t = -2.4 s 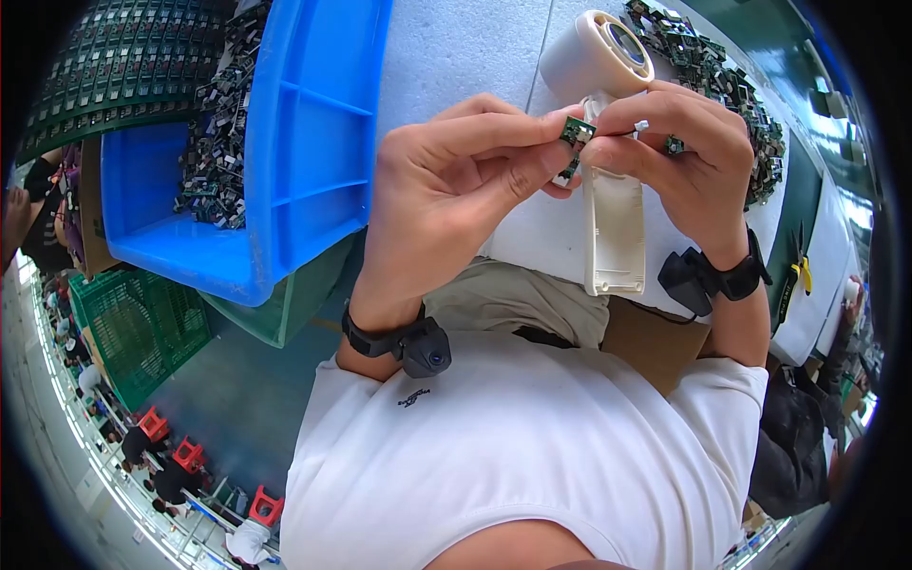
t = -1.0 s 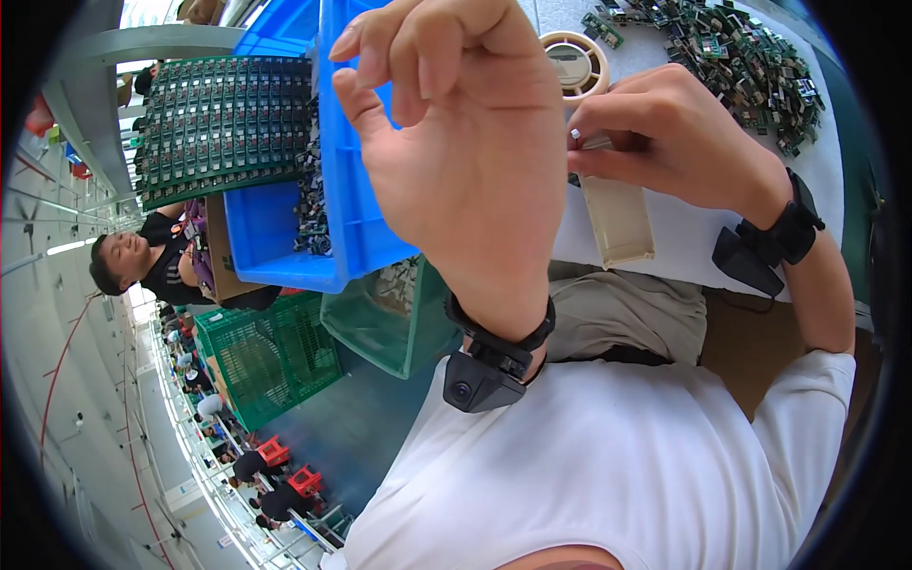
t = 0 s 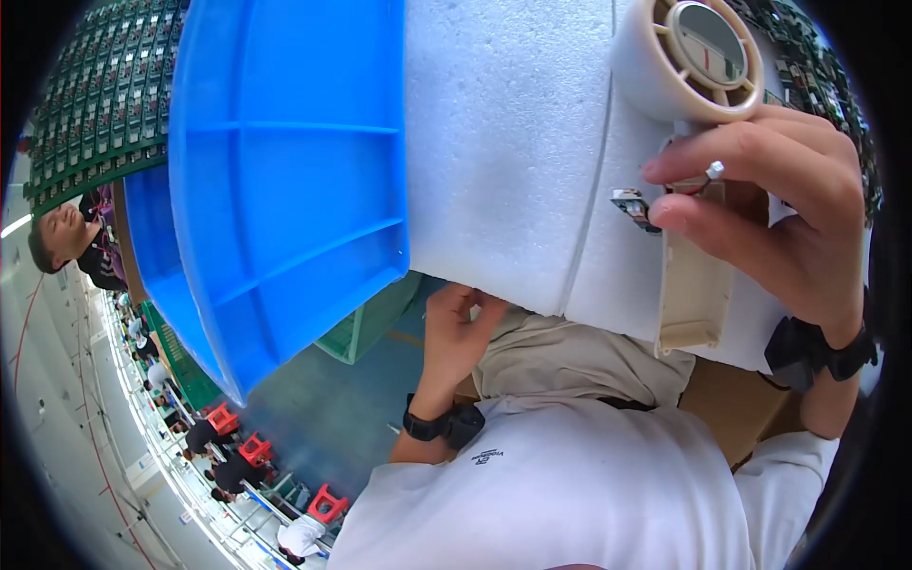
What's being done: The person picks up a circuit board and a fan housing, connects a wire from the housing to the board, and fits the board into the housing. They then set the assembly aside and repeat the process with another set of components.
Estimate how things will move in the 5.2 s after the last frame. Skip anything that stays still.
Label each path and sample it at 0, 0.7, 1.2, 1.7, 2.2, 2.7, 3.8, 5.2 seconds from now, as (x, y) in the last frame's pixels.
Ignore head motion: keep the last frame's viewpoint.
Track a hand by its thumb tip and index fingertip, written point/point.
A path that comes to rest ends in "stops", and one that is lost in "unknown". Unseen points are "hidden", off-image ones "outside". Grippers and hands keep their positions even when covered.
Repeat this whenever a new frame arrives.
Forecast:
cream handheld fan housing: (695, 178) (696, 171) (689, 167) (695, 178) (699, 179) (695, 183) (700, 112) (709, 108)
small green circuit board: (636, 209) (645, 204) (634, 206) (631, 205) (636, 198) (630, 206) (590, 155) (578, 142)
left hand: (498, 294)/(498, 280) (536, 311)/(508, 277) (472, 305)/(448, 295) (495, 272)/(491, 259) (412, 313)/(405, 304) (431, 318)/(425, 299) (551, 193)/(548, 127) (560, 169)/(567, 126)
right hand: (664, 221)/(672, 180) (680, 213)/(682, 180) (677, 204)/(675, 172) (671, 198)/(664, 169) (673, 189)/(667, 167) (669, 190)/(669, 167) (651, 190)/(621, 126) (662, 159)/(666, 135)

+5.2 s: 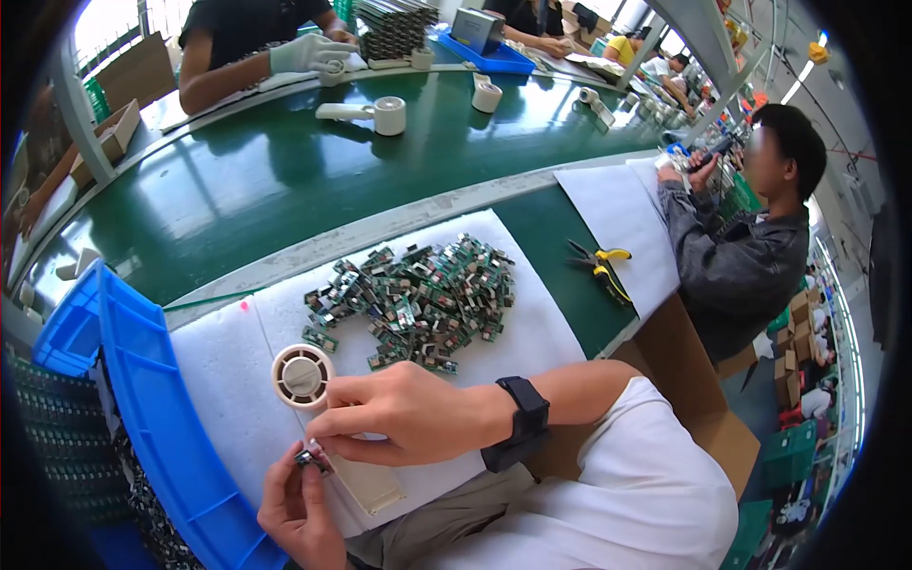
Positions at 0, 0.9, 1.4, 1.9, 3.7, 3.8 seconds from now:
cream handheld fan housing: (331, 427) (335, 426) (338, 431) (337, 438) (336, 449) (336, 449)
left hand: (316, 470)/(306, 446) (330, 462)/(312, 434) (335, 464)/(311, 443) (334, 467)/(310, 450) outside outside
right hand: (338, 449)/(334, 437) (349, 435)/(333, 434) (344, 438)/(333, 437) (342, 456)/(332, 450) outside/(426, 533) outside/(432, 535)

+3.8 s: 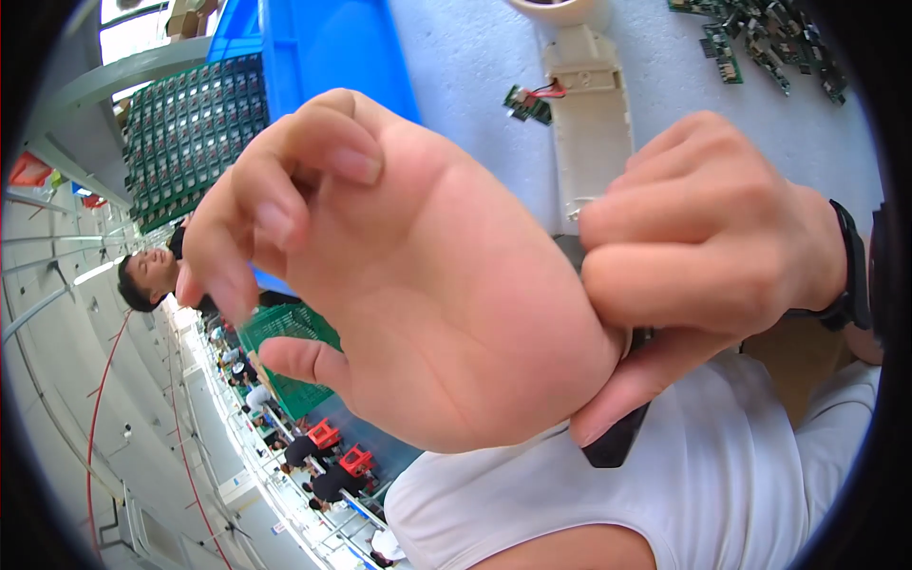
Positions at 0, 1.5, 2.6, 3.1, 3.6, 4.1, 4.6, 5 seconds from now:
cream handheld fan housing: hidden hidden hidden hidden outside outside (632, 44) (604, 97)
small green circuit board: hidden (730, 77) (730, 77) (726, 51) (664, 73) (565, 119) (441, 192) (487, 128)
left hand: (232, 345)/(192, 309) (471, 447)/(543, 338) (755, 125)/(718, 18) (728, 109)/(725, 36) (740, 103)/(743, 56) (758, 77)/(768, 56) (530, 165)/(489, 120) (519, 134)/(492, 101)
right hand: (589, 420)/(644, 312) (569, 55)/outside unknown

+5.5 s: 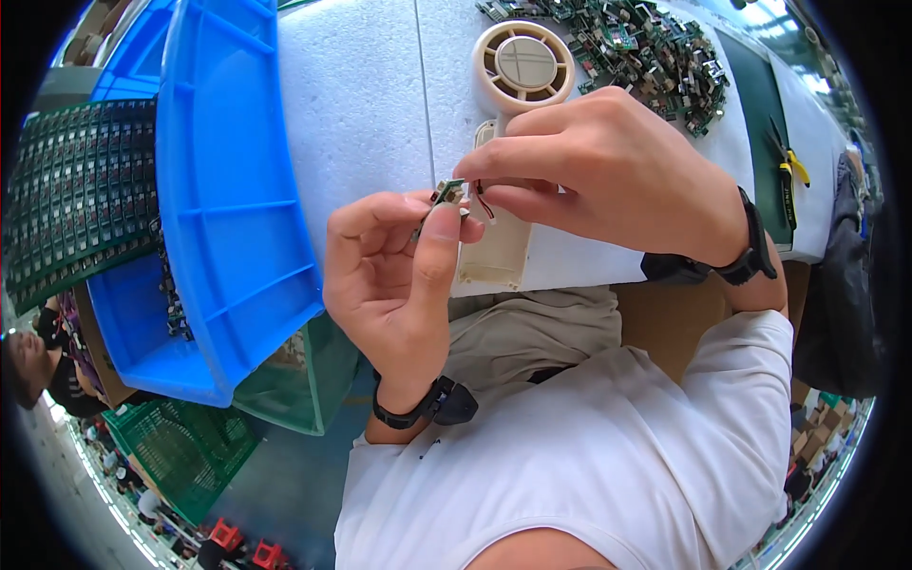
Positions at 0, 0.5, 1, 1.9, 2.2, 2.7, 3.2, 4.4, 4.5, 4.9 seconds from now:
small green circuit board: (446, 202) (450, 210) (422, 190) (444, 145) (464, 135) (449, 149) (463, 157) (458, 172) stops
left hand: (444, 215)/(412, 196) (441, 233)/(426, 185) (421, 214)/(391, 165) (425, 168)/(414, 124) (448, 173)/(427, 128) (451, 181)/(417, 129) (448, 189)/(438, 144) (449, 201)/(442, 155) (448, 200)/(442, 155) (445, 200)/(434, 154)
right hand: (502, 193)/(478, 175) (502, 202)/(488, 187) (489, 179)/(479, 161) (504, 160)/(490, 145) (510, 155)/(496, 141) (510, 155)/(497, 141) (506, 162)/(494, 143) (512, 175)/(487, 150) (514, 185)/(484, 160) (519, 188)/(492, 167)

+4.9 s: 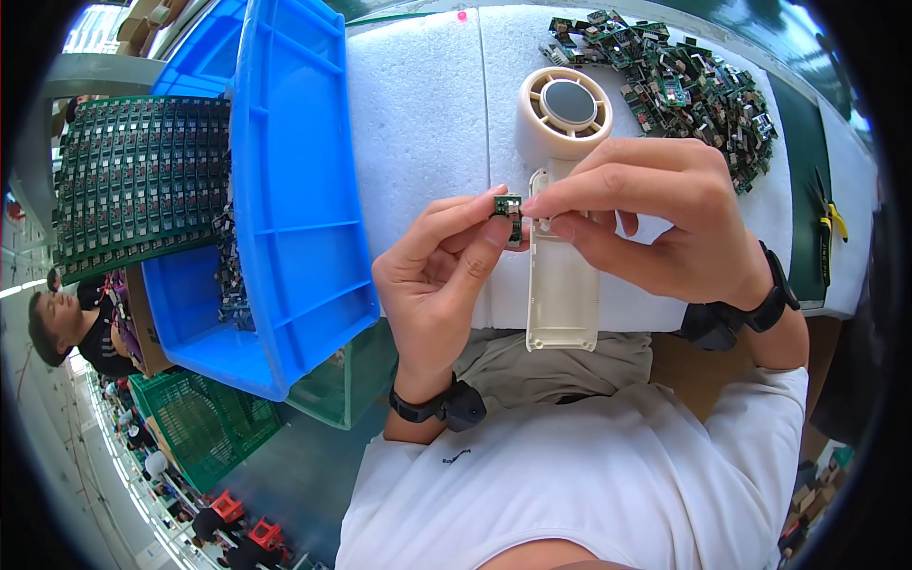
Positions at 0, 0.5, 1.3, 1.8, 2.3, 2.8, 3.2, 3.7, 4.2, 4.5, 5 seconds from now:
cream handheld fan housing: (563, 204) (566, 203) (560, 208) (567, 207) (549, 210) hidden outside outside stops
cream handheld fan housing: hidden hidden hidden hidden outside outside outside outside outside (604, 147) (563, 210)
small green circuit board: hidden hidden hidden hidden hidden hidden (643, 186) (648, 208) (660, 249) (505, 256) (470, 160)
left hand: (498, 235)/(492, 193) (511, 240)/(505, 202) (509, 245)/(501, 215) (522, 246)/(509, 219) (499, 248)/(471, 218) (652, 227)/(659, 167) (652, 229)/(660, 183) (642, 237)/(683, 200) (618, 255)/(641, 230) (505, 252)/(496, 236) (476, 180)/(456, 154)
right hand: (566, 234)/(543, 216) (558, 226)/(552, 206) (544, 233)/(534, 195) (545, 236)/(545, 194) (544, 206)/(521, 179) unknown

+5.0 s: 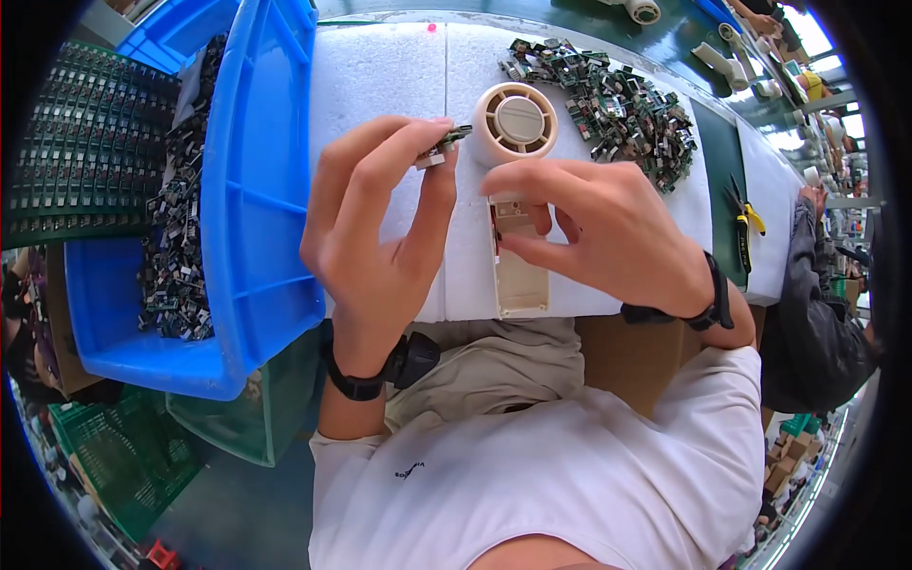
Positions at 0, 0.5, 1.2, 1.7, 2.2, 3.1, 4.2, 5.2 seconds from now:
cream handheld fan housing: (519, 199) (498, 198) (508, 194) (509, 193) (528, 197) (528, 202) (515, 199) (514, 203)
small green circuit board: (443, 145) (418, 227) (412, 192) (426, 197) (473, 204) (479, 217) (463, 214) (480, 215)
left hand: (440, 169)/(437, 134) (430, 252)/(409, 205) (424, 224)/(397, 191) (454, 226)/(437, 198) (461, 224)/(459, 176) (466, 238)/(468, 184) (458, 233)/(455, 182) (463, 240)/(470, 196)
right hand: (511, 237)/(518, 218) (491, 220)/(470, 201) (488, 228)/(484, 207) (490, 218)/(488, 198) (507, 212)/(508, 194) (508, 227)/(510, 201) (509, 222)/(509, 192) (515, 213)/(516, 199)

